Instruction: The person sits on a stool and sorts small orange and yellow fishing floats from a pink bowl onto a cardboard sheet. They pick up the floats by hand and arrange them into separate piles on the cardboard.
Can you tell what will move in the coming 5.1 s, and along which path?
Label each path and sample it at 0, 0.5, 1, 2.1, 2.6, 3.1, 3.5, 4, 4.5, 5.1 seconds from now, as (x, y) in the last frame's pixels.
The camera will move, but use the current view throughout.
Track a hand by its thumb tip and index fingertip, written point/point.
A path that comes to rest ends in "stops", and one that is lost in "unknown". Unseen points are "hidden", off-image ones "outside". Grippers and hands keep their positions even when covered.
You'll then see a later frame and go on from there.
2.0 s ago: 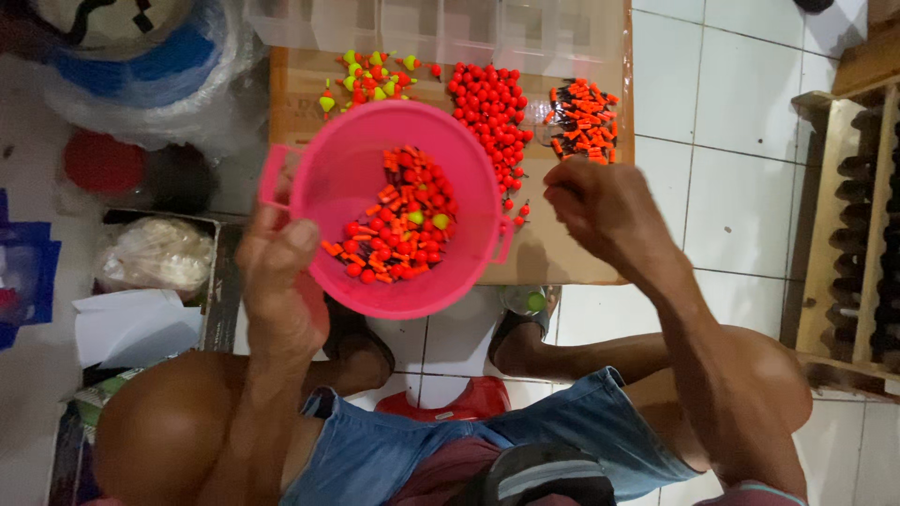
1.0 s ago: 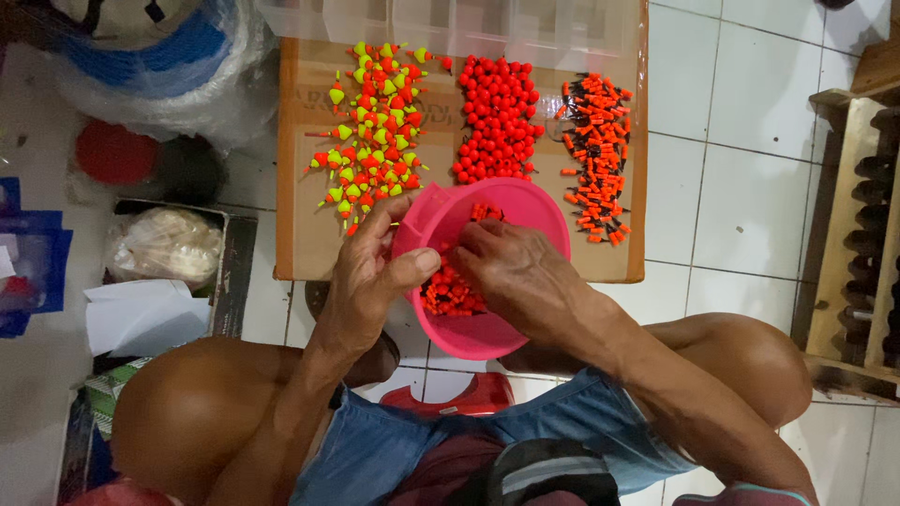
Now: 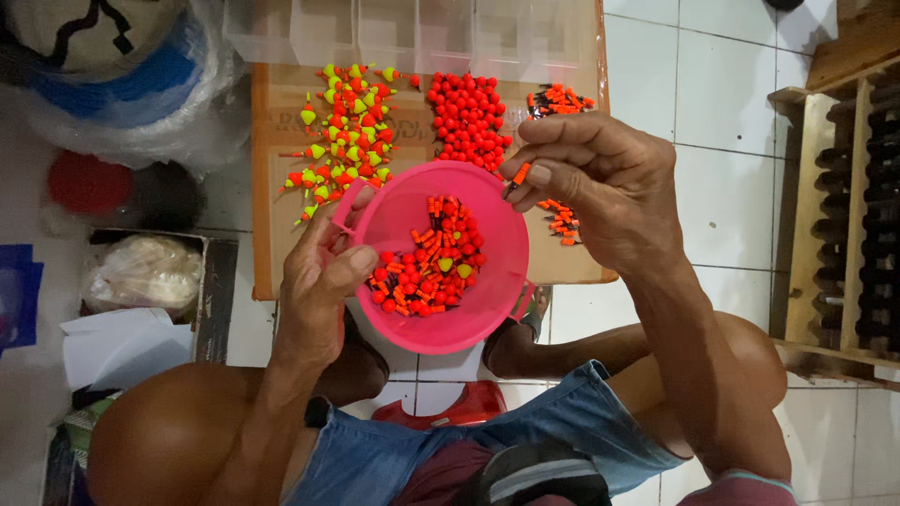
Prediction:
pink plastic bowl: (440, 257) (426, 249) (431, 251) (440, 251) (460, 268) (441, 257) (421, 240) (329, 184) (316, 177) (325, 180)
round red float: hidden hidden hidden hidden hidden hidden (469, 204) (520, 147) hidden hidden
left hand: (366, 256)/(369, 193) (352, 249)/(349, 185) (356, 251)/(354, 189) (368, 256)/(367, 190) (393, 263)/(399, 198) (377, 256)/(373, 191) (341, 246)/(339, 187) (249, 224)/(202, 155) (228, 231)/(207, 151) (237, 231)/(205, 152)
right hand: (530, 172)/(525, 131) (624, 149)/(609, 141) (607, 183)/(602, 186) (582, 164)/(592, 150) (430, 283)/(418, 272) (423, 258)/(406, 270) (477, 218)/(472, 172) (519, 151)/(527, 123) (524, 204)/(514, 199) (524, 205)/(512, 191)

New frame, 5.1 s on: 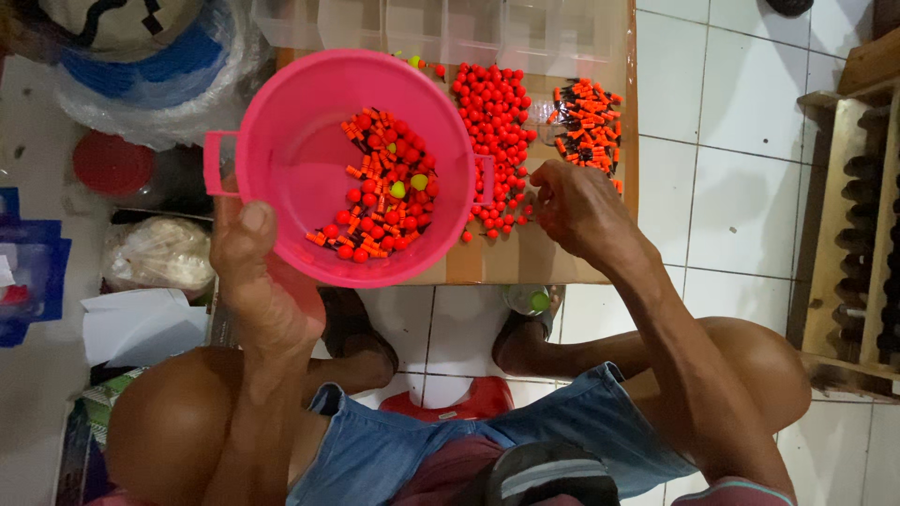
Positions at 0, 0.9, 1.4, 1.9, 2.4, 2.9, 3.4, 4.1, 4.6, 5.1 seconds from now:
pink plastic bowl: (354, 169) (396, 195) (442, 235) (470, 279) (474, 284) (453, 256) (457, 254) (440, 241) (439, 241) (450, 249)
orange float with black stem: hidden hidden hidden hidden hidden (482, 222) (504, 211) (596, 250) (587, 251) hidden
left hand: (267, 217)/(237, 137) (315, 228)/(292, 153) (372, 236)/(370, 165) (418, 260)/(422, 199) (419, 265)/(426, 206) (381, 242)/(393, 184) (384, 241)/(393, 181) (370, 236)/(370, 169) (361, 232)/(362, 168) (376, 241)/(376, 176)
right hand: (547, 202)/(535, 188) (539, 206)/(534, 194) (539, 176)/(539, 174) (477, 272)/(467, 260) (467, 264)/(459, 261) (499, 215)/(499, 184) (523, 204)/(524, 171) (599, 259)/(616, 233) (587, 259)/(606, 239) (588, 241)/(613, 224)

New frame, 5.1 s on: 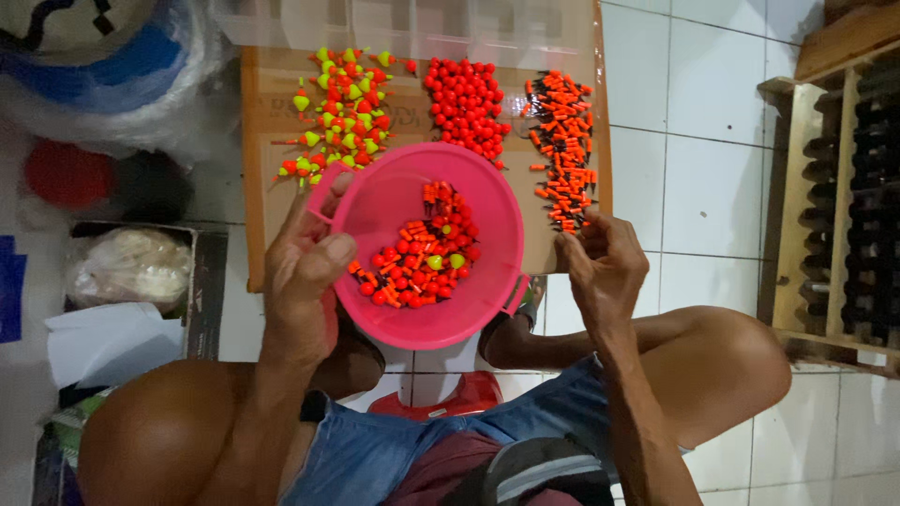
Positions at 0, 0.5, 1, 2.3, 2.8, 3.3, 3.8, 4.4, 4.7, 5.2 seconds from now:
pink plastic bowl: (426, 246) (453, 269) (449, 272) (433, 260) (435, 260) (314, 199) (375, 219) (383, 221) (387, 219) (423, 225)
orange float with black stem: hidden hidden hidden (508, 228) (527, 229) (628, 125) hidden hidden hidden hidden
left hand: (350, 241)/(347, 175) (390, 254)/(400, 193) (388, 257)/(389, 199) (369, 250)/(373, 191) (376, 245)/(375, 182) (189, 229)/(235, 143) (269, 239)/(281, 152) (276, 231)/(290, 149) (275, 225)/(288, 149) (328, 240)/(317, 155)
right hand: (563, 231)/(587, 214) (495, 263)/(487, 247) (465, 275)/(460, 266) (526, 232)/(516, 213) (544, 233)/(537, 217) (644, 115)/(641, 115) (617, 145)/(599, 151) (595, 144)/(597, 135) (596, 140)/(601, 133) (619, 116)/(626, 106)

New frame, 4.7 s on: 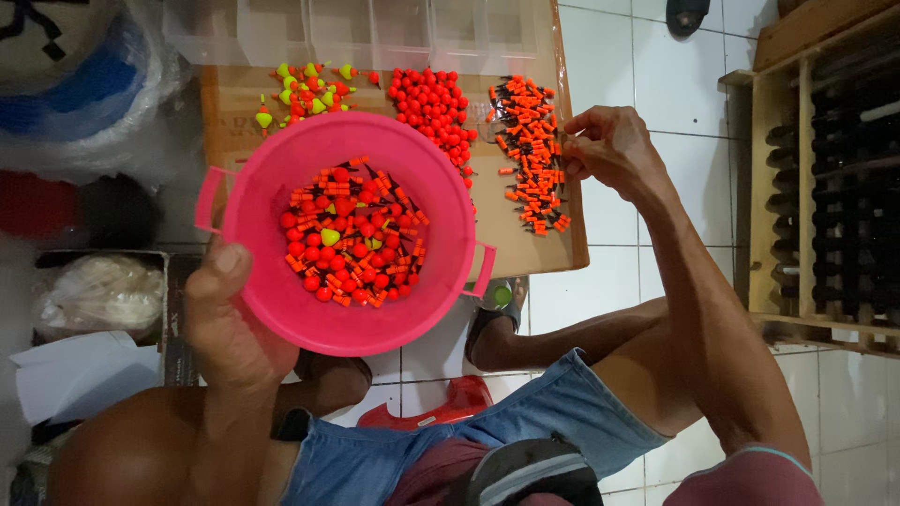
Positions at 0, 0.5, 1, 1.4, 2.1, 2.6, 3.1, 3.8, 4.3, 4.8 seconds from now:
pink plastic bowl: (349, 233) (387, 236) (399, 256) (397, 261) (375, 249) (217, 185) (260, 185) (286, 198) (345, 222) (391, 259)
round red float: hidden hidden hidden hidden (426, 215) (467, 186) hidden hidden hidden hidden
left hand: (231, 246)/(242, 169) (289, 258)/(277, 172) (307, 261)/(319, 192) (306, 264)/(321, 194) (285, 255)/(288, 181) (102, 256)/(87, 169) (151, 249)/(124, 167) (183, 249)/(174, 166) (246, 251)/(237, 174) (304, 265)/(308, 193)
right hand: (560, 141)/(565, 134) (575, 117)/(581, 107) (436, 265)/(412, 266) (410, 266)/(383, 263) (438, 218)/(433, 205) (472, 188)/(475, 191) (428, 246)/(426, 242) (430, 246)/(429, 241) (495, 203)/(506, 195) (435, 260)/(421, 257)

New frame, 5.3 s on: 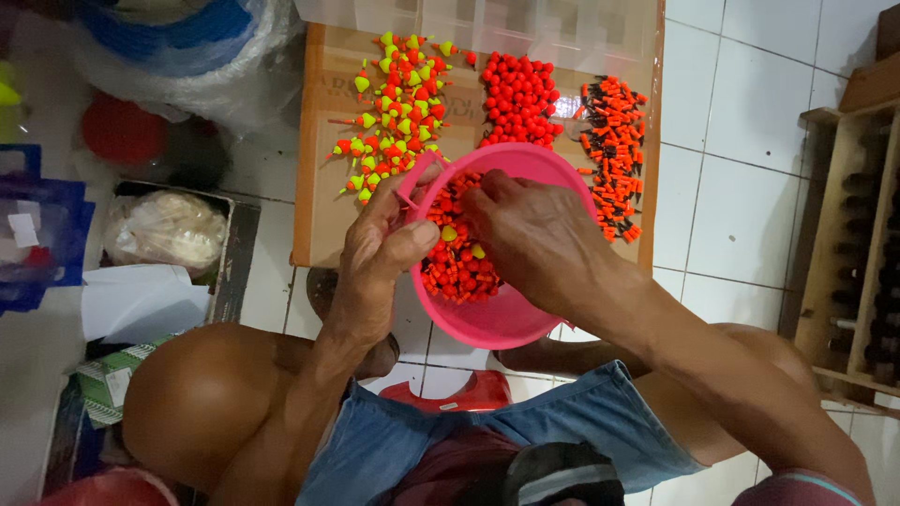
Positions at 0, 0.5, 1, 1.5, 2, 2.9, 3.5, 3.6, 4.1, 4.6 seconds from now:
pink plastic bowl: (506, 245) (490, 239) (505, 378) (467, 382) (440, 372) (444, 248) (524, 203) (543, 214) (532, 205) (518, 193)
yellow and orange float: hidden (493, 216) (506, 117) hidden hidden hidden hidden hidden hidden hidden
left hand: (427, 232)/(438, 168) (416, 214)/(422, 161) (467, 311)/(507, 274) (442, 314)/(457, 309) (411, 309)/(422, 305) (346, 231)/(369, 160) (459, 254)/(421, 147) (478, 261)/(438, 149) (464, 251)/(427, 147) (449, 249)/(417, 145)
right hand: (486, 226)/(474, 209) (495, 231)/(483, 213) (518, 135)/(511, 112) (410, 78)/(404, 79) (390, 82)/(403, 60) (544, 129)/(547, 113) (551, 206)/(530, 181) (539, 205)/(528, 184) (526, 187)/(502, 173) (570, 166)/(550, 145)

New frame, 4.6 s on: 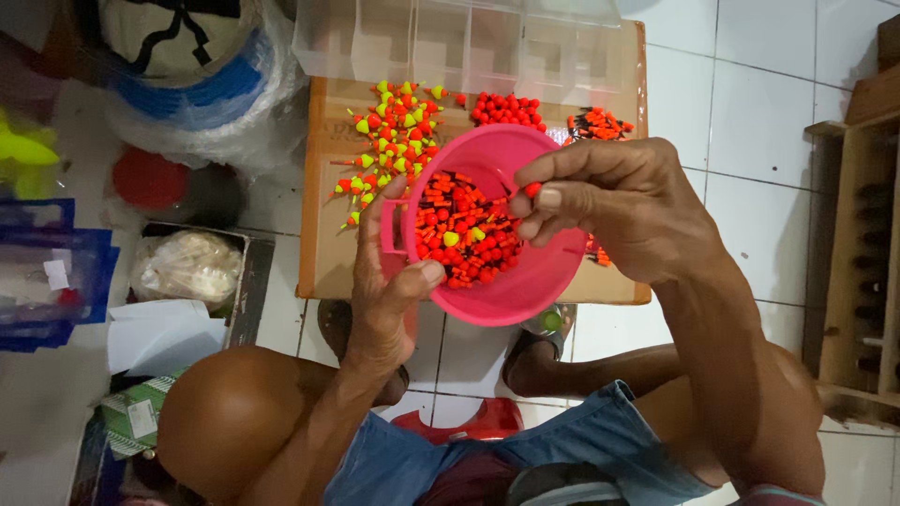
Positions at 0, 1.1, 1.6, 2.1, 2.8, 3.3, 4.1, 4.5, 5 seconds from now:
pink plastic bowl: (496, 225) (417, 181) (442, 193) (528, 246) (515, 237) (511, 235) (470, 209) stops
pair of orange floats with black stems: hidden hidden hidden hidden (487, 203) (545, 190) (631, 133) (618, 135) (613, 119)
left hand: (433, 279)/(403, 185) (359, 245)/(320, 174) (382, 259)/(348, 174) (469, 292)/(443, 198) (457, 279)/(423, 192) (451, 279)/(422, 193) (412, 266)/(376, 173) stops
right hand: (541, 199)/(523, 180) (533, 217)/(525, 220) (568, 156)/(575, 159) (494, 214)/(500, 203) (497, 209)/(489, 203) (551, 192)/(542, 186) (639, 144)/(630, 144) (627, 143)/(621, 143) (626, 126)/(618, 117)

